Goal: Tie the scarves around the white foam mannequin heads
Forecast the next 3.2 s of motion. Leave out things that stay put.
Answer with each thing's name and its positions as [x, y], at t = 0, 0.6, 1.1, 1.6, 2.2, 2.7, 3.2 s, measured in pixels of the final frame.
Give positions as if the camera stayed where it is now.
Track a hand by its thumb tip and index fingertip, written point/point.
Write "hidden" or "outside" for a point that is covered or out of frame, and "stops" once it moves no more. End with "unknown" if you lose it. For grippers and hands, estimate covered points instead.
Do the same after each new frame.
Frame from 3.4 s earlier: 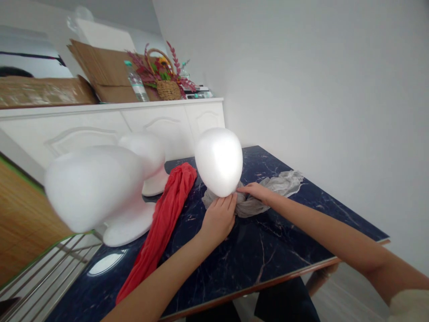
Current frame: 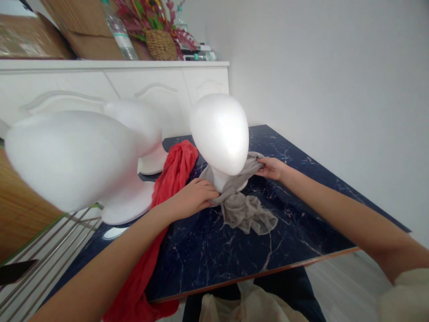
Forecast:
white foam mannequin head: [221, 140] [221, 140] [220, 141] hidden outside outside hidden
gray scarf: [241, 201] [268, 167] [251, 186] [259, 182] [253, 181] [254, 184] [277, 188]
left hand: [215, 204]/[216, 205] [193, 183]/[202, 178] [236, 172]/[214, 152] [155, 214]/[112, 177] [34, 300]/[2, 284] outside/[17, 306] outside/[239, 294]
right hand: [255, 159]/[250, 157] [262, 150]/[266, 153] [246, 171]/[243, 166] [261, 168]/[258, 167] [262, 175]/[259, 172] [259, 187]/[257, 179] [282, 186]/[284, 183]

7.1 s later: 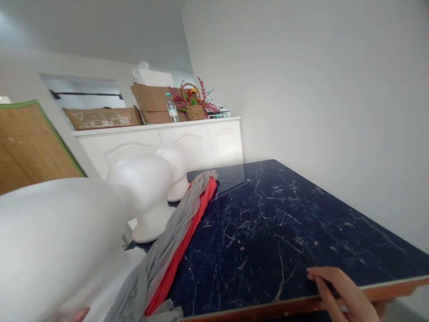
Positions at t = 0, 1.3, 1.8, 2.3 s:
white foam mannequin head: hidden [146, 177] [259, 170] [259, 178]

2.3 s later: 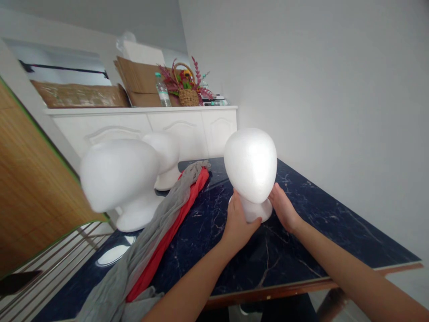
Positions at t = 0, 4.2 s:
gray scarf: [149, 240] [188, 154]

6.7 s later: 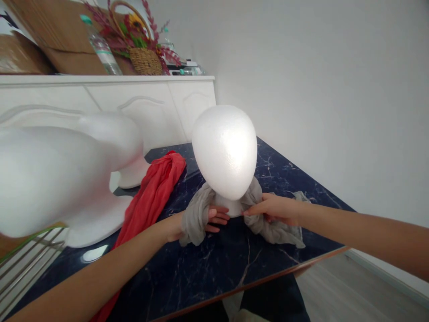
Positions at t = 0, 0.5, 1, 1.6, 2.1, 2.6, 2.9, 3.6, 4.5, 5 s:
white foam mannequin head: [225, 157] [225, 157] [225, 157] [225, 157] [225, 157] [225, 157] [225, 157] [225, 157] [259, 121] [258, 105]
gray scarf: [257, 215] [228, 242] [233, 235] [222, 220] [215, 231] [234, 243] [245, 231] [246, 235] [266, 211] [277, 168]
right hand: [242, 218]/[244, 211] [222, 208]/[222, 211] [237, 223]/[233, 220] [253, 198]/[254, 201] [260, 217]/[267, 234] [234, 208]/[229, 210] [239, 198]/[235, 195] [255, 205]/[266, 211] [264, 162]/[256, 149] [266, 121]/[262, 123]

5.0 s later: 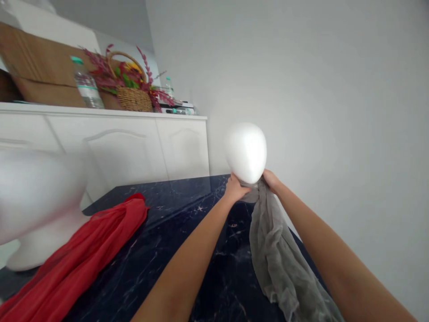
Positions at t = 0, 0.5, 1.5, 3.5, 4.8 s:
white foam mannequin head: [246, 156] [242, 165] stops
gray scarf: [271, 237] [271, 240] [244, 202] stops
white foam mannequin head: [37, 204] [37, 204] [37, 204] [191, 215] [190, 231]
red scarf: [80, 255] [80, 255] [80, 255] [80, 255] [112, 257]
right hand: [256, 171]/[251, 172] [250, 185]/[256, 180] [265, 217]/[264, 219] [210, 221]/[202, 213] [256, 245]/[250, 237]

